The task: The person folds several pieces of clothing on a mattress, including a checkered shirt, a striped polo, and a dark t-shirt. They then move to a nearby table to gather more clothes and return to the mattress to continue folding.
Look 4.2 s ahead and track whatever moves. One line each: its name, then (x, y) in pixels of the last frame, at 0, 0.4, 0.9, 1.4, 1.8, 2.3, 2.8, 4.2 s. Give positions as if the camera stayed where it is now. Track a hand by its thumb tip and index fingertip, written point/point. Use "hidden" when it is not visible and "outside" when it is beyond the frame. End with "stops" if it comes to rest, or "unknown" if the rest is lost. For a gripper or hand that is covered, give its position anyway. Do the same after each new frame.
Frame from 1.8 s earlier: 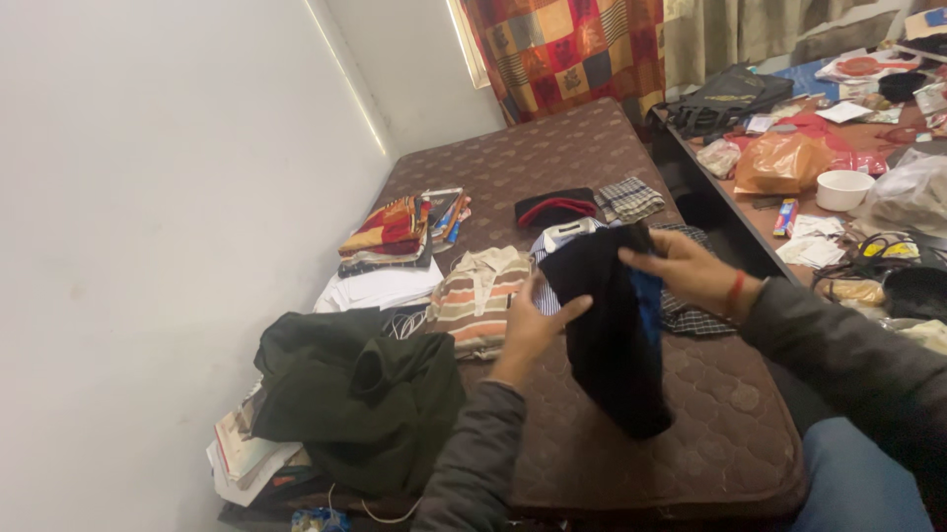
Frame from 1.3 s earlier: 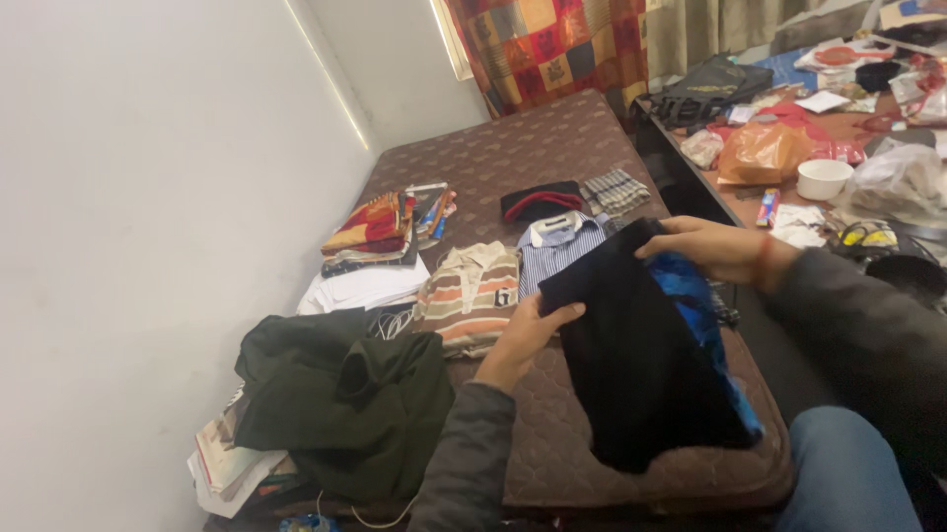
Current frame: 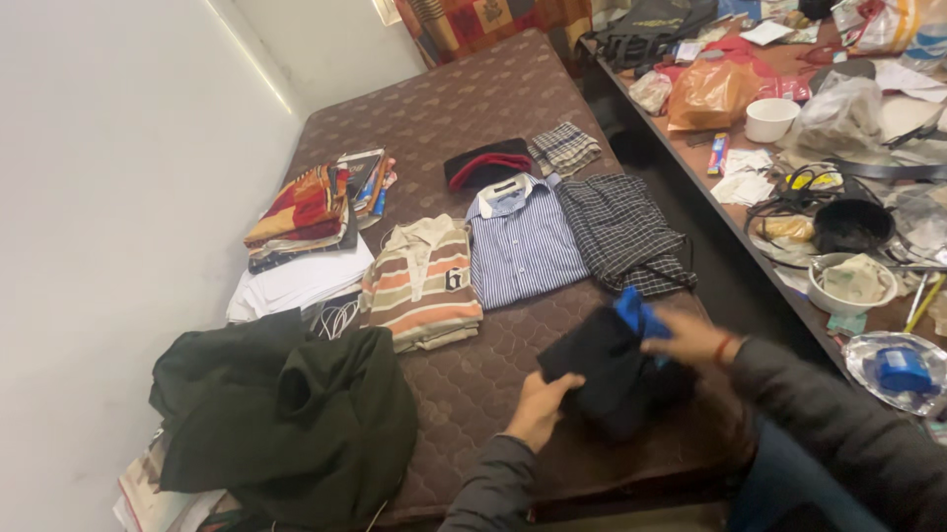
black and blue shorts: (618, 365) (641, 219) (630, 212) stops
dark green sweatshirt: (284, 418) (284, 418) (284, 418) (284, 418) (305, 393) (356, 364) (497, 332) (555, 338)
left hand: (581, 378)/(578, 369) (632, 259)/(633, 268) (544, 318)/(541, 315) (313, 434)/(268, 446) (288, 426)/(277, 415) (301, 396)/(260, 404) (563, 492)/(572, 434) (569, 364)/(539, 344)
right hand: (641, 346)/(635, 317) (640, 185)/(646, 155) (590, 282)/(585, 254) (386, 429)/(361, 395) (368, 403)/(371, 395) (430, 377)/(431, 358) (505, 309)/(484, 316) (617, 378)/(609, 342)

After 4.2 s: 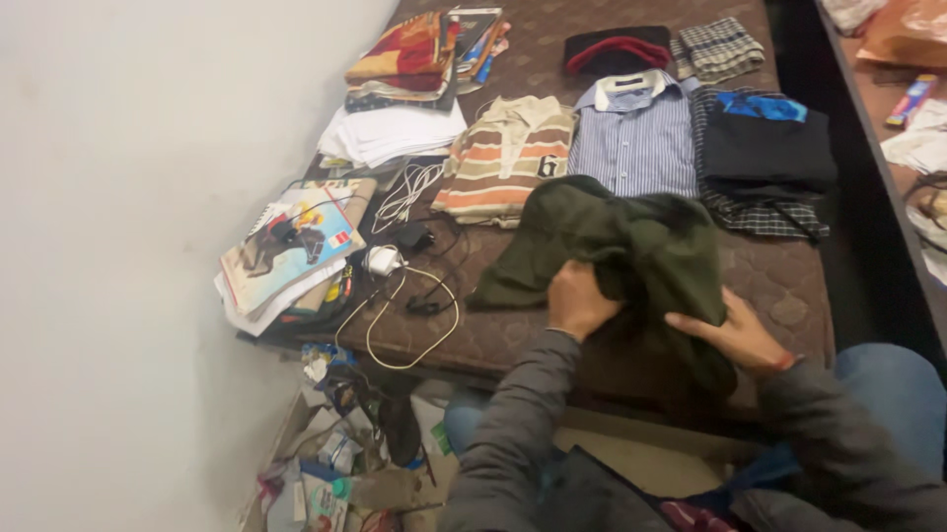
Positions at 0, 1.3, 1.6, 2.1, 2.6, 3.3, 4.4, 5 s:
dark green sweatshirt: (621, 266) (312, 227) (312, 227) (312, 227) (312, 227) (312, 227) (312, 227) hidden
left hand: (631, 293)/(605, 266) (583, 304)/(561, 262) (626, 331)/(606, 288) (627, 324)/(607, 283) (621, 313)/(602, 272) (615, 328)/(598, 282) (891, 84)/outside outside
right hand: (677, 322)/(680, 285) (657, 336)/(660, 295) (668, 340)/(682, 295) (668, 331)/(683, 287) (665, 313)/(677, 269) (665, 308)/(675, 266) (923, 158)/outside unknown

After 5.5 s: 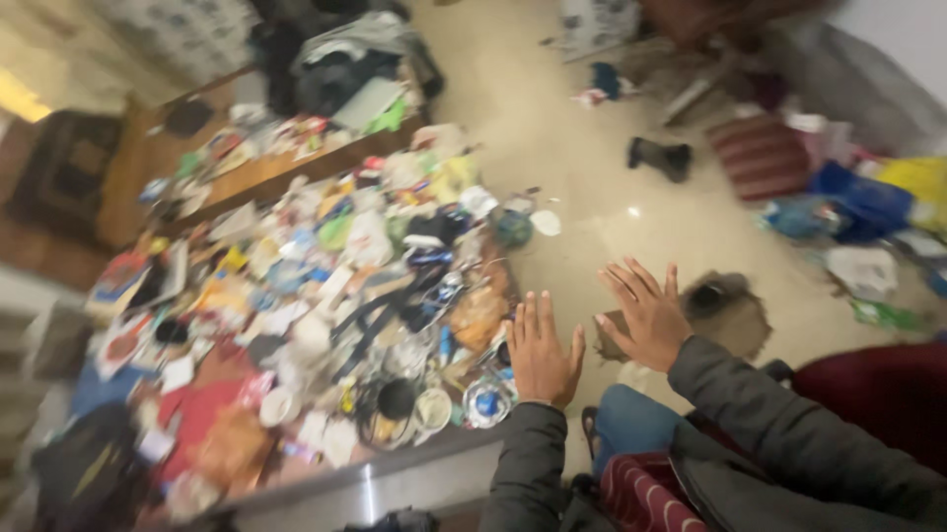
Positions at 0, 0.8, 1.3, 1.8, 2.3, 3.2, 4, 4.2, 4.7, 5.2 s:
bundle of grey and striped shirts: (352, 37) (352, 37) (352, 37) (352, 37) (352, 37) (352, 37) (352, 37) (433, 72) (417, 43) outside
left hand: (579, 329)/(543, 293) (551, 116)/(530, 88) (502, 30)/(480, 9) outside outside outside (411, 19)/(390, 32) (406, 25)/(386, 39) outside outside
right hand: (603, 322)/(605, 274) (588, 114)/(598, 77) (544, 16)/outside outside outside outside outside outside outside outside

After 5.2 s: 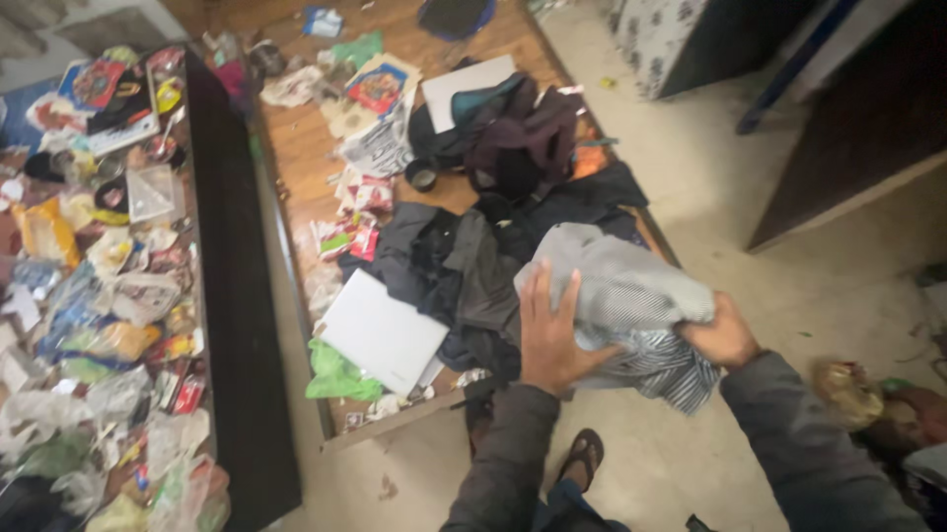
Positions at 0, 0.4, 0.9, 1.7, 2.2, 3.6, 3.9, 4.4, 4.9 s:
bundle of grey and striped shirts: (624, 310) (669, 307) (709, 395) (755, 515) (793, 520) (861, 466) (892, 482) (935, 477) (900, 439)
dark grey garment: (485, 284) (485, 284) (513, 282) (553, 323) (603, 400) hidden hidden hidden hidden
black trousers: (440, 273) (440, 273) (440, 273) (440, 273) (440, 273) (630, 380) (645, 383) (625, 384) (617, 405)
left hand: (614, 347)/(576, 279) (686, 314)/(671, 282) (556, 323)/(533, 315) (560, 332)/(536, 329) (703, 444)/(715, 437) (575, 343)/(564, 333) (543, 331)/(510, 327) (567, 376)/(554, 359) outside/(773, 529)
right hand: (682, 329)/(672, 304) (692, 347)/(701, 286) (721, 402)/(730, 369) (757, 472)/(768, 460) (745, 427)/(739, 413) (748, 474)/(777, 445) (756, 481)/(797, 452) (780, 471)/(815, 451) (782, 525)/(800, 484)

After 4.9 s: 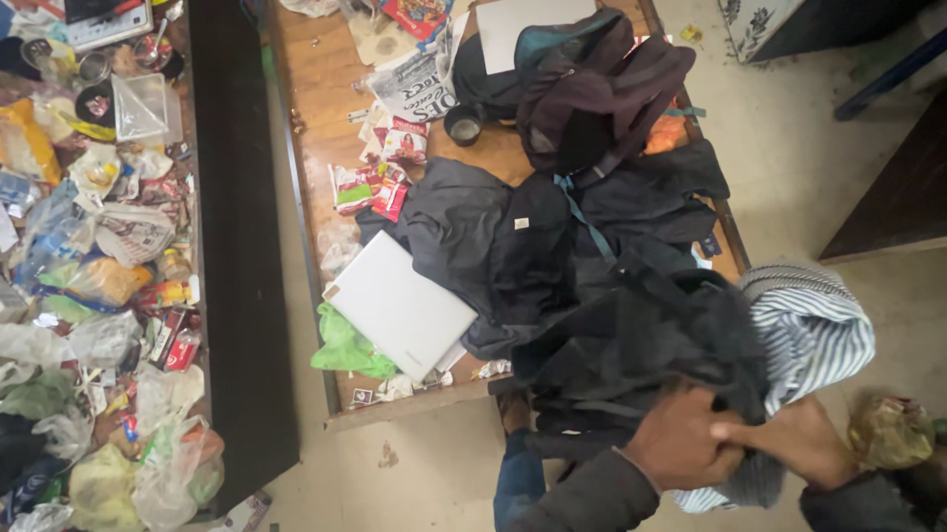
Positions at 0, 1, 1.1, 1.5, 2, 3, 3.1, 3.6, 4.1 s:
bundle of grey and striped shirts: (802, 332) hidden hidden hidden (705, 505) (798, 347) (784, 331) (630, 286) (606, 267)
black trousers: (644, 355) (722, 343) (713, 337) (692, 340) (680, 322) (616, 308) (597, 291) (555, 354) (575, 359)
navy garment with white tag: (530, 248) (530, 248) (530, 248) (508, 230) (566, 200) (521, 239) stops
grey-blue jeans: (451, 229) (451, 229) (451, 229) (451, 229) (451, 229) (425, 215) (422, 219) (447, 194) (456, 133)
left hand: (738, 444)/(730, 432) (494, 280)/(477, 280) (515, 279)/(480, 273) (512, 262)/(495, 256) (617, 259)/(620, 249) (437, 248)/(377, 264) (428, 264)/(401, 272) (489, 199)/(480, 208) (450, 126)/(412, 115)
right hand: (725, 422)/(740, 385) (794, 438)/(815, 449) (781, 441)/(803, 453) (764, 455)/(791, 471) (777, 443)/(816, 453) (733, 388)/(787, 398) (713, 373)/(769, 358) (616, 353)/(646, 299) (633, 317)/(643, 272)

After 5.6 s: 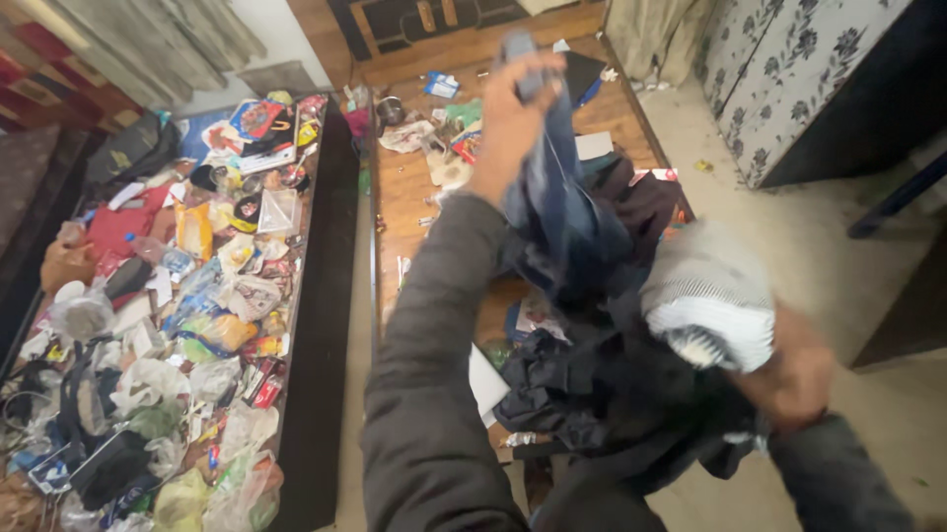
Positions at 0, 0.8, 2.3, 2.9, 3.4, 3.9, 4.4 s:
bundle of grey and striped shirts: (710, 303) (756, 122) outside outside outside outside outside
black trousers: (636, 406) outside outside outside outside outside outside
grey-blue jeans: (559, 192) (374, 324) outside outside outside outside outside
left hand: (557, 89)/(558, 67) outside outside outside outside outside outside
right hand: (713, 346)/(735, 290) (660, 259)/(686, 168) outside outside outside outside outside

